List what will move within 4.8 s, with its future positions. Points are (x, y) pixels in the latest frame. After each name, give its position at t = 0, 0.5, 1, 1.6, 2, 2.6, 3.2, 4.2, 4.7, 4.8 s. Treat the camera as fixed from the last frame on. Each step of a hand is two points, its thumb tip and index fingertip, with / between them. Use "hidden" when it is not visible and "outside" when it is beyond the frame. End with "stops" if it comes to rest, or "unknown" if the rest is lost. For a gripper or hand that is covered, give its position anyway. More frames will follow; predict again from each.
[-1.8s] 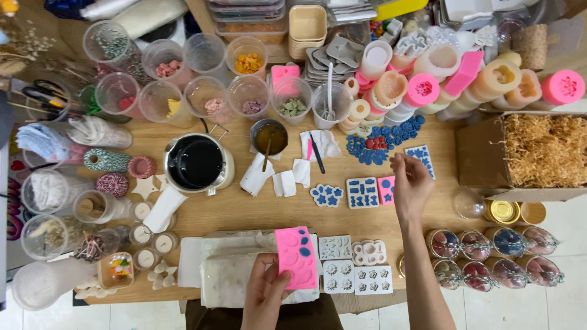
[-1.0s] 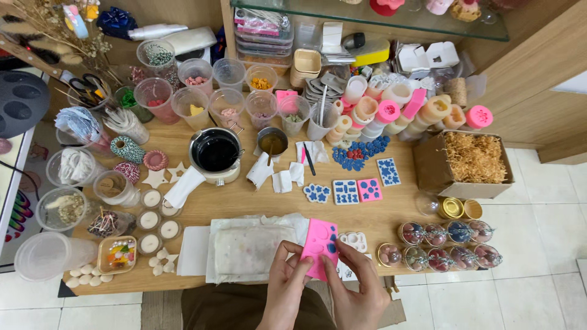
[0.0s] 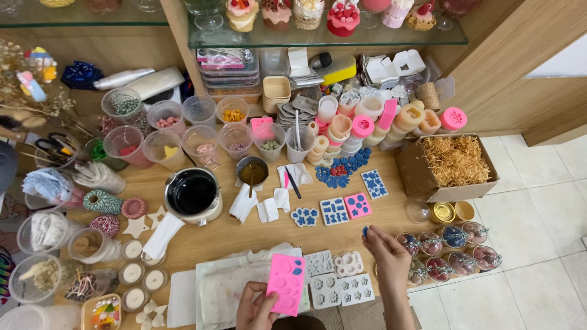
pink silicone leaf mold: (285, 284) (277, 283) (279, 287) (279, 287) (278, 268) (284, 282) (293, 298) (271, 287) stops
large blue wax leaf: (365, 232) (350, 175) (348, 171) (348, 175) hidden hidden hidden hidden hidden hidden
medium blue wax leaf: (297, 271) (288, 277) (290, 278) (290, 278) (285, 254) (293, 265) (305, 280) (352, 178) (349, 171) (350, 171)
small blue wax leaf: (298, 262) (288, 268) (291, 269) (291, 269) (284, 245) (292, 255) (300, 270) (277, 269) stops
left hand: (274, 295)/(268, 290) (268, 297)/(259, 295) (269, 299)/(260, 296) (270, 297)/(260, 295) (269, 271)/(265, 273) (280, 282)/(279, 287) (288, 296)/(286, 301) (266, 292)/(259, 293) stops
right hand: (373, 235)/(372, 228) (352, 175)/(353, 174) (353, 169)/(354, 169) (351, 173)/(351, 172) (357, 164)/(357, 162) (292, 283)/(303, 260) (309, 287)/(311, 273) (356, 174)/(355, 176) (351, 168)/(354, 168) (351, 167)/(354, 167)

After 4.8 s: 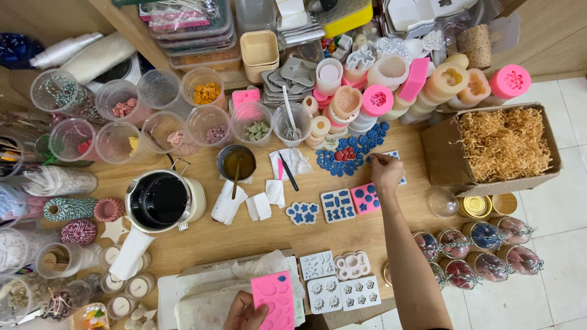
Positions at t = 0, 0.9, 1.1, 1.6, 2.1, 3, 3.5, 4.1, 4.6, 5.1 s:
pink silicone leaf mold: (273, 301) (267, 302) (268, 303) (273, 306) outside outside outside (264, 307) (271, 302) (269, 303)
small blue wax leaf: (282, 278) (276, 278) (278, 278) (282, 280) outside outside (324, 321) (391, 192) (374, 163) (377, 160)
left hand: (266, 306)/(257, 307) (262, 306)/(253, 308) (263, 307)/(254, 309) (266, 296)/(269, 286) outside outside outside (256, 300)/(256, 297) (264, 298)/(261, 295) (263, 299)/(260, 297)
right hand: (373, 155)/(376, 154) (378, 156)/(376, 156) (379, 156)/(376, 155) (328, 251)/(331, 238) outside outside (334, 329)/(332, 311) (393, 195)/(394, 189) (376, 162)/(377, 160) (380, 157)/(378, 157)

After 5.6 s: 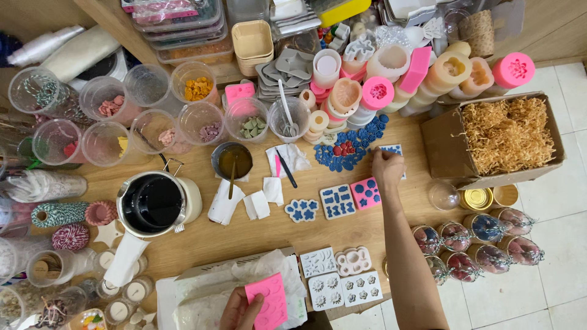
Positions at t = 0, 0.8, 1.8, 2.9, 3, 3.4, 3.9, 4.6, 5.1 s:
pink silicone leaf mold: (267, 302) (277, 296) (363, 239) (354, 238) stops
white scalloped mold with blue flowers: (302, 210) (302, 210) (302, 210) (302, 210) (302, 210) (302, 210) (305, 220) (313, 262) outside
left hand: (261, 297)/(259, 294) (266, 287)/(271, 284) outside outside outside outside/(270, 329) outside outside outside
right hand: (378, 147)/(375, 155) (390, 159)/(385, 158) (377, 234)/(377, 224) (388, 216)/(392, 231) (368, 233)/(375, 212) (308, 231)/(308, 195) (302, 232)/(306, 210) (304, 275)/(324, 248) outside

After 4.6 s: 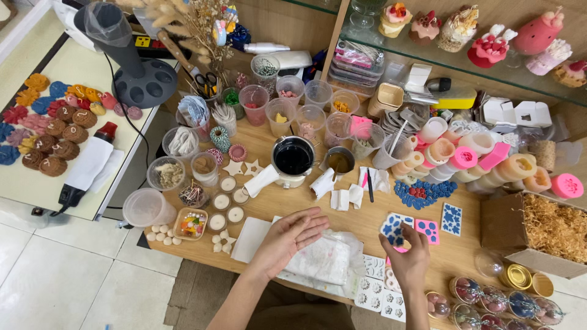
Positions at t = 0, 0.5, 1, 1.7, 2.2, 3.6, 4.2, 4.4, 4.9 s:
white scalloped mold with blue flowers: (394, 230) (389, 255) (394, 256) (391, 250) (378, 226) (382, 216) stops
white paper tissue: (339, 200) (339, 200) (339, 200) (339, 200) (339, 200) (386, 245) (372, 277) (369, 277) (372, 259)
left hand: (305, 216)/(320, 212) (323, 231)/(322, 232) (308, 206)/(335, 220) (327, 210)/(340, 224) (333, 205)/(339, 201) (358, 246)/(362, 241) (372, 270)/(377, 268) (366, 263)/(374, 266) (340, 239)/(375, 257)
right hand: (383, 238)/(403, 225) (376, 262)/(401, 249) (378, 262)/(405, 249) (379, 257)/(402, 244) (371, 232)/(384, 218) (389, 261)/(393, 260) (385, 272)/(387, 271) (386, 270)/(383, 271) (389, 265)/(396, 253)

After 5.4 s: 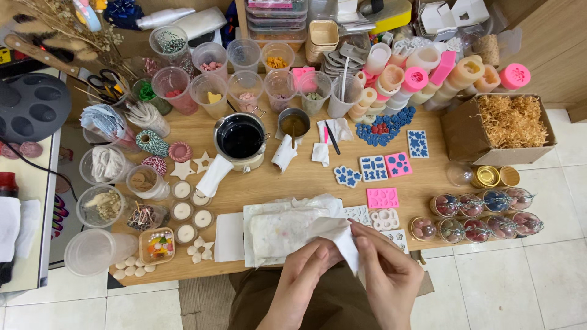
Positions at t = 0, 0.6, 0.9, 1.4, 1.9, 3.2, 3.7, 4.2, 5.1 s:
white paper tissue: (339, 237) (360, 226) (396, 223) (385, 227) (340, 229) (386, 220) (359, 219) (384, 220) (354, 227)
left hand: (321, 249)/(346, 243) (339, 269)/(344, 239) (325, 265)/(337, 240) (332, 272)/(345, 239) (350, 284)/(351, 236) (297, 236)/(336, 232) (308, 236)/(335, 238) (303, 237)/(330, 243) (337, 245)/(339, 236)
right hand: (363, 241)/(359, 226) (387, 220)/(379, 222) (422, 222)/(414, 216) (418, 229)/(412, 228) (355, 235)/(357, 224) (403, 221)/(393, 213) (373, 223)/(362, 219) (389, 225)/(379, 222) (370, 229)/(419, 212)

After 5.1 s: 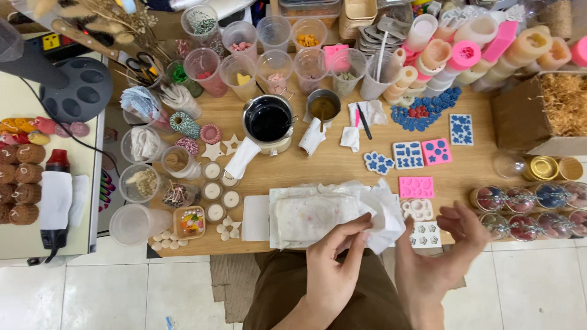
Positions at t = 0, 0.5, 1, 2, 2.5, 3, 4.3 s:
white scalloped mold with blue flowers: (378, 162) (378, 162) (378, 162) (378, 155) (371, 201) (358, 233) (357, 248)
white paper tissue: (382, 215) (385, 232) (361, 191) (340, 147) (333, 160) stops
left hand: (363, 234)/(365, 224) (359, 249)/(370, 236) (345, 184)/(346, 186) (339, 164)/(333, 156) (353, 187)/(355, 185) (352, 215)/(351, 213) (359, 223)/(354, 224)
right hand: (400, 219)/(460, 204) (418, 211)/(479, 185) (426, 213)/(429, 206) (372, 165)/(392, 134) (361, 218)/(398, 179) (369, 221)/(367, 208) (373, 225)/(368, 228)

